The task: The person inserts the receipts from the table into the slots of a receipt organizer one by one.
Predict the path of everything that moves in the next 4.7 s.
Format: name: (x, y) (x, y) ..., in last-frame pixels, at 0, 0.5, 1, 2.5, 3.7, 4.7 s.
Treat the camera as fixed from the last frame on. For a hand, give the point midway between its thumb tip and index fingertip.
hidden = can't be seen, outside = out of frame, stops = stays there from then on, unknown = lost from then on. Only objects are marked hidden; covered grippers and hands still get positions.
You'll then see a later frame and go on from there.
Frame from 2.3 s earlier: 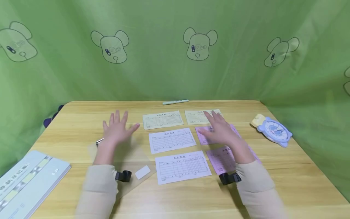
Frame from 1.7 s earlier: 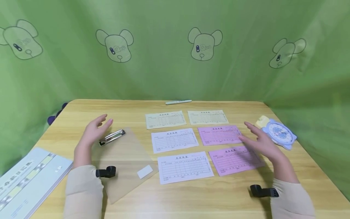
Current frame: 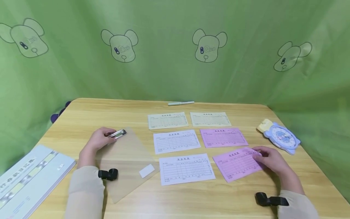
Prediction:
pink receipt: (239, 164) (242, 158) (221, 138) (131, 151) (125, 149) (121, 150)
right hand: (259, 152) (266, 153) (248, 134) (157, 139) (152, 139) (149, 140)

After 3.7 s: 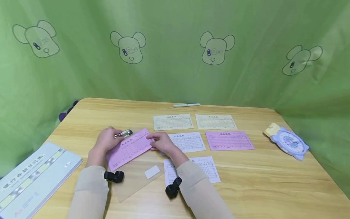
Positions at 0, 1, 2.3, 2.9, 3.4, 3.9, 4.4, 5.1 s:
pink receipt: (130, 150) (126, 150) (124, 148) (122, 147) (121, 145) (122, 145) stops
right hand: (157, 141) (154, 141) (152, 139) (150, 138) (150, 137) (149, 137) (155, 135) (193, 133)

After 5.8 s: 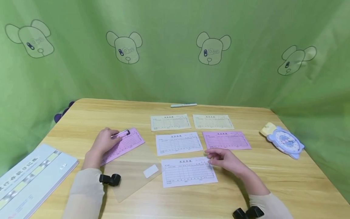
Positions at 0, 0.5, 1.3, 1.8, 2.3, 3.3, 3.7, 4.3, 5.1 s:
white receipt: (189, 172) (189, 172) (190, 170) (190, 173) (190, 167) (167, 160) (165, 162) (165, 161) (158, 153)
left hand: (130, 135) (129, 135) (126, 134) (124, 138) stops
right hand: (215, 156) (212, 163) (213, 164) (213, 160) (214, 157) (194, 155) (193, 155) (193, 156) (187, 146)

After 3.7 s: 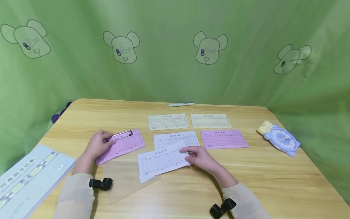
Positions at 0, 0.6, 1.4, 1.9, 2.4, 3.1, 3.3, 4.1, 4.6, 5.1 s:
white receipt: (163, 161) (163, 161) (156, 152) (140, 150) (129, 151) (122, 151) (121, 151) (121, 149) (120, 147) (119, 145)
right hand: (191, 154) (191, 154) (185, 145) (168, 141) (158, 142) (150, 144) (150, 144) (149, 143) (149, 141) (148, 139)

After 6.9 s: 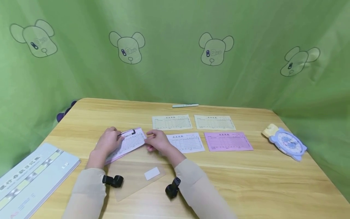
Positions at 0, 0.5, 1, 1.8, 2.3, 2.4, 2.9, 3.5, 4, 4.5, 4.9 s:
pink receipt: (228, 141) (228, 141) (228, 141) (228, 141) (228, 141) (228, 140) (230, 139) (233, 141) (236, 135) (202, 132) (170, 137)
right hand: (154, 137) (185, 132) (234, 126) (253, 135) (252, 137) (252, 137) (254, 137) (257, 139) (261, 134) (229, 128) (199, 131)

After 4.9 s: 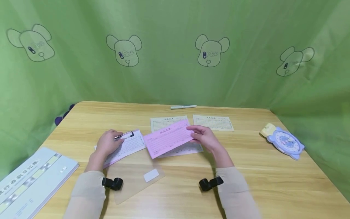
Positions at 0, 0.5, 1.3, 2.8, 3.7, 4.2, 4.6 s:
pink receipt: (168, 138) (142, 152) (127, 153) (125, 150) (124, 146) stops
right hand: (198, 132) (172, 139) (154, 144) (153, 142) (150, 140) (153, 140) (164, 137)

